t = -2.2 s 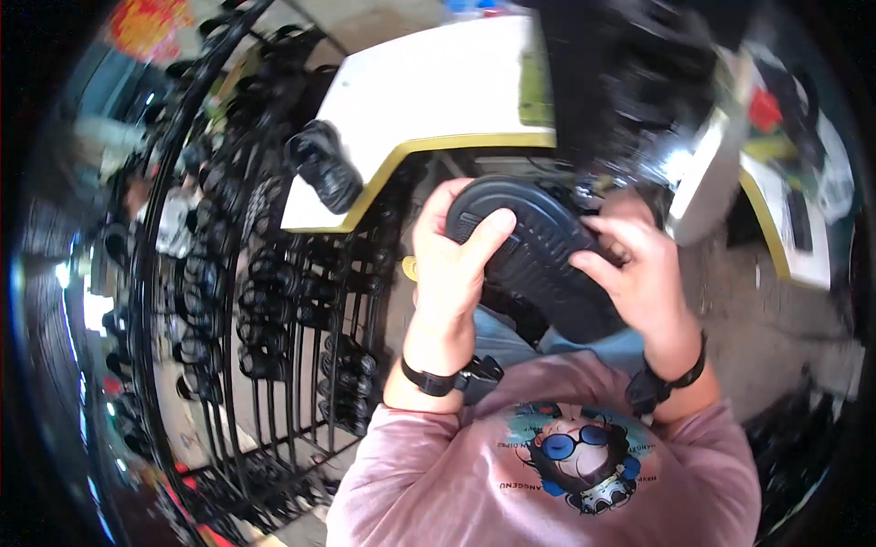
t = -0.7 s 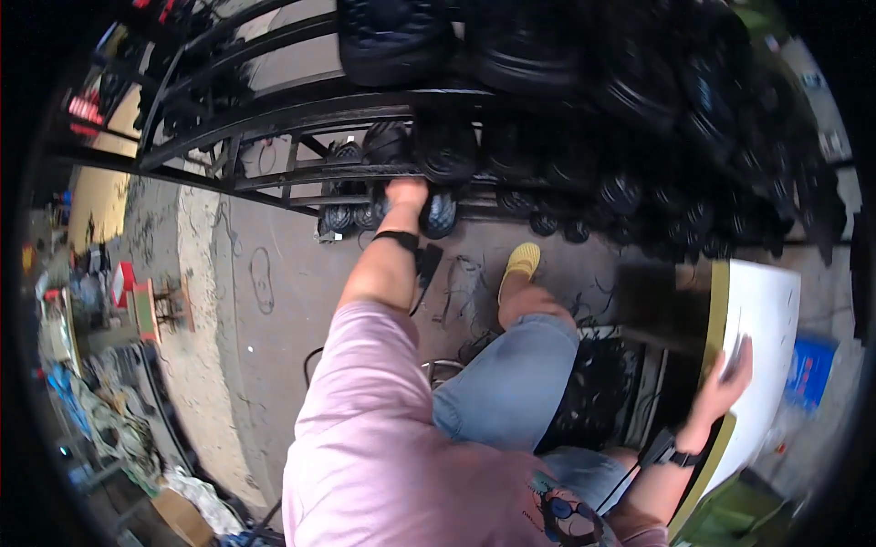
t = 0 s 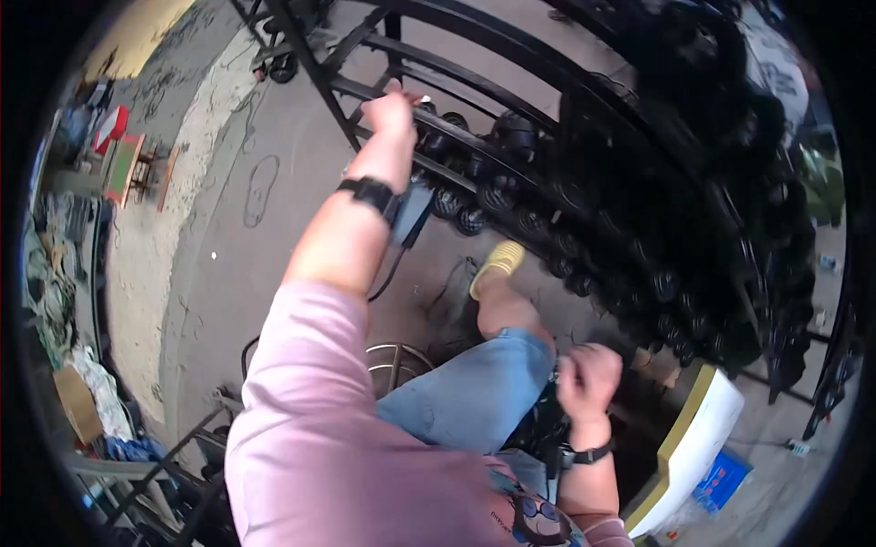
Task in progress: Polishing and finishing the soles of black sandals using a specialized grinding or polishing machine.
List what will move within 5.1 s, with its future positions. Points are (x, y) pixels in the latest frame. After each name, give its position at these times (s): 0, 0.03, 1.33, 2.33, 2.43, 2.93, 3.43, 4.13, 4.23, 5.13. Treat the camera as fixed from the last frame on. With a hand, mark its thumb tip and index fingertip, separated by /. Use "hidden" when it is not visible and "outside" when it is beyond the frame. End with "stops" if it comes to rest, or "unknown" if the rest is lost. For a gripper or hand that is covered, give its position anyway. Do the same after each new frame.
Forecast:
black sandal: hidden hidden (418, 138) (667, 417) (701, 430) (702, 459) outside outside outside outside
black sandal: hidden hidden (461, 137) (660, 480) (679, 486) (693, 476) stops
black sandal: hidden hidden (460, 221) (652, 510) (662, 506) (666, 514) stops
black sandal: hidden hidden (487, 238) (664, 544) (665, 537) (654, 528) stops
left hand: (396, 76)/(396, 85) (392, 79)/(391, 86) (436, 154)/(429, 149) (643, 450)/(646, 424) (680, 460)/(681, 445) (649, 464)/(671, 471) outside outside outside outside
right hand: (568, 360)/(574, 354) (549, 348)/(554, 341) (487, 223)/(491, 228) (648, 528)/(656, 530) (655, 521)/(660, 526) (609, 525)/(627, 532) outside outside outside outside

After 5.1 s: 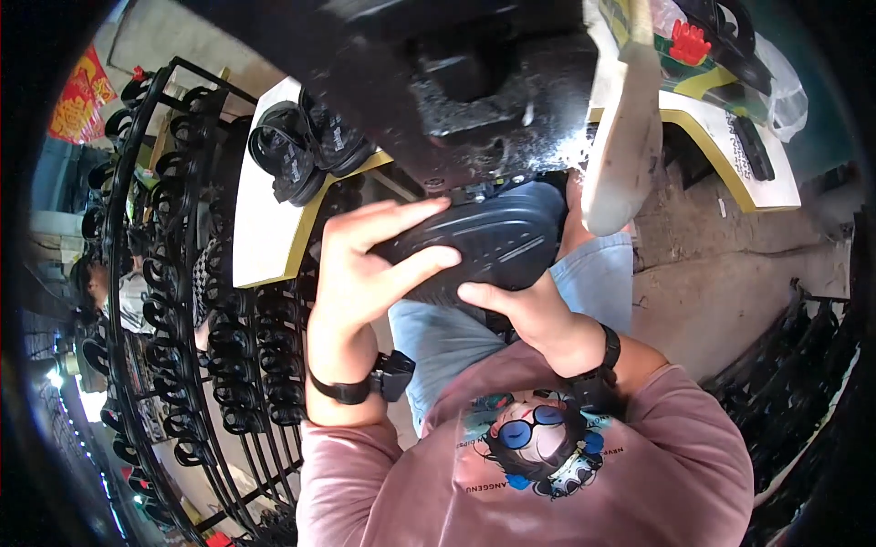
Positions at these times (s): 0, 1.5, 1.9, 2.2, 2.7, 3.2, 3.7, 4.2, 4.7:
black sandal: (475, 250) (463, 253) (498, 241) (507, 249) (453, 298) (249, 348) (245, 217) stops
black sandal: (286, 153) (286, 153) (286, 153) (286, 153) (286, 153) (286, 153) (283, 151) (387, 283) (584, 244)
left hand: (453, 262)/(439, 208) (333, 239)/(334, 207) (499, 264)/(476, 225) (496, 269)/(476, 239) (355, 244)/(372, 233) (235, 425)/(205, 396) (306, 190)/(293, 172) (413, 323)/(371, 290) (588, 262)/(581, 219)
right hand: (465, 290)/(464, 239) (466, 292)/(456, 254) (475, 284)/(488, 222) (535, 287)/(552, 217) (484, 263)/(465, 252) (481, 248)/(477, 229) (492, 264)/(483, 252) (449, 336)/(417, 242) (600, 314)/(599, 301)

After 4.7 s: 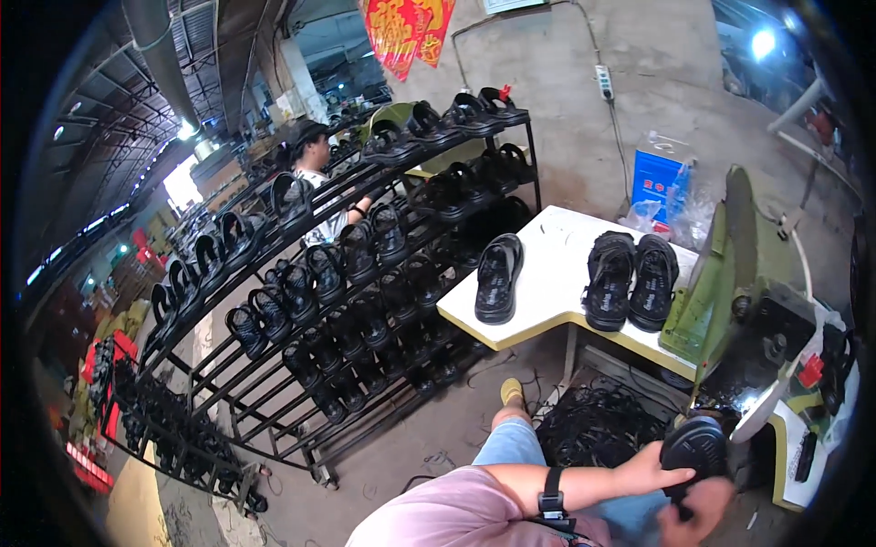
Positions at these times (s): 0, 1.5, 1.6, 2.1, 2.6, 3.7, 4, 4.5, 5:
black sandal: (694, 462) (647, 423) (635, 420) (653, 430) (684, 447) (661, 426) (677, 435) (657, 433) (546, 268)
left hand: (687, 474)/(697, 451) (594, 405)/(619, 390) (548, 357)/(595, 344) (605, 435)/(616, 402) (648, 474)/(663, 435) (640, 433)/(648, 394) (666, 443)/(664, 418) (640, 401)/(633, 377) (542, 324)/(557, 301)
right hand: (671, 508)/(688, 491) (674, 470)/(681, 449) (663, 468)/(677, 440) (643, 450)/(667, 430) (678, 446)/(706, 406) (617, 444)/(631, 419) (641, 461)/(679, 440) (657, 460)/(684, 426) (631, 454)/(649, 433)

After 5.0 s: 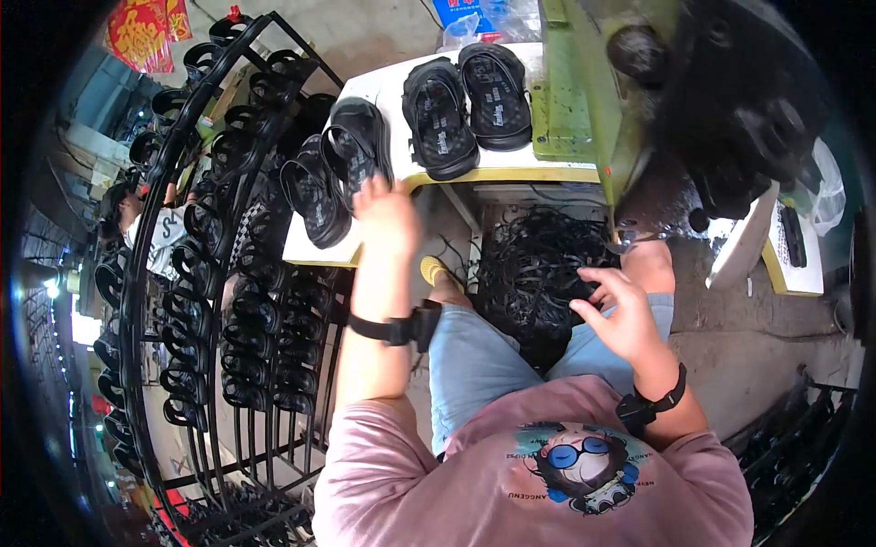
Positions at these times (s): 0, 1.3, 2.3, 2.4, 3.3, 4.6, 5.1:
black sandal: (439, 118) (650, 291) (608, 297) (614, 297) (603, 286) (511, 281) (412, 126)
left hand: (390, 209)/(392, 175) (605, 310)/(600, 268) (582, 329)/(562, 271) (596, 325)/(583, 274) (445, 277)/(479, 246) (500, 330)/(436, 269) (500, 170)/(505, 129)
right hand: (574, 306)/(584, 272) (729, 331)/(715, 277) (609, 301)/(628, 259) (616, 279)/(641, 245) (612, 323)/(618, 286) (609, 294)/(627, 251) (579, 291)/(578, 282)

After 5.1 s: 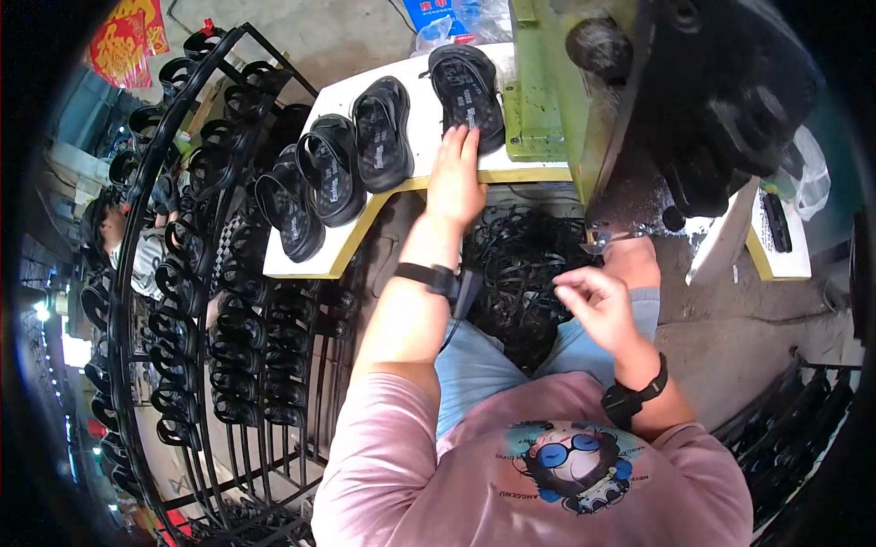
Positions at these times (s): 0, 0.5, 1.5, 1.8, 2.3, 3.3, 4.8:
black sandal: (467, 98) (544, 372) (554, 284) (546, 292) (576, 300) (587, 279) (526, 302)
left hand: (474, 174)/(478, 132) (546, 429)/(572, 365) (453, 306)/(465, 251) (471, 294)/(425, 212) (566, 347)/(535, 281) (468, 287)/(491, 242) (527, 279)/(469, 212)
right hand: (559, 292)/(558, 282) (527, 366)/(525, 325) (633, 330)/(624, 281) (571, 323)/(575, 265) (600, 311)/(605, 274) (603, 327)/(604, 284) (566, 309)/(598, 278)

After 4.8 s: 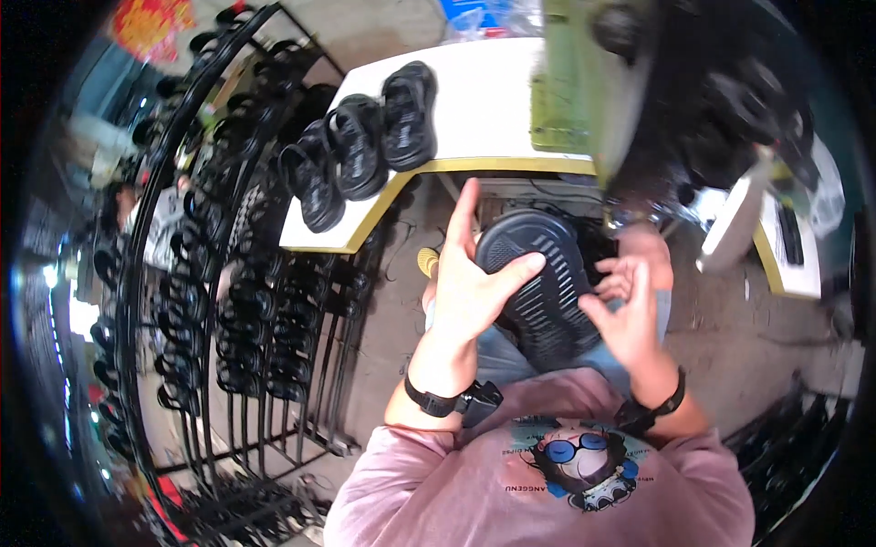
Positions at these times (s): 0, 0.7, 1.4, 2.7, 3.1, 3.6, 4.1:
black sandal: (312, 181) (296, 190) (317, 331) (334, 397) hidden hidden hidden
black sandal: (357, 146) (341, 144) (367, 312) (329, 379) hidden hidden hidden
black sandal: (408, 115) (408, 115) (423, 195) (341, 350) hidden hidden hidden
black sandal: (539, 287) (470, 95) (462, 126) (351, 333) hidden hidden hidden
left hand: (543, 260)/(490, 192) (369, 150)/(332, 158) (361, 335)/(360, 334) (343, 379)/(344, 379) (380, 413)/(381, 412) (166, 461)/(155, 468) (161, 446)/(148, 439)
right hand: (579, 297)/(612, 269) (454, 108)/(478, 82) (454, 148)/(454, 125) (351, 334)/(351, 328) (331, 297)/(334, 297) (165, 395)/(153, 391) (149, 399)/(134, 385)

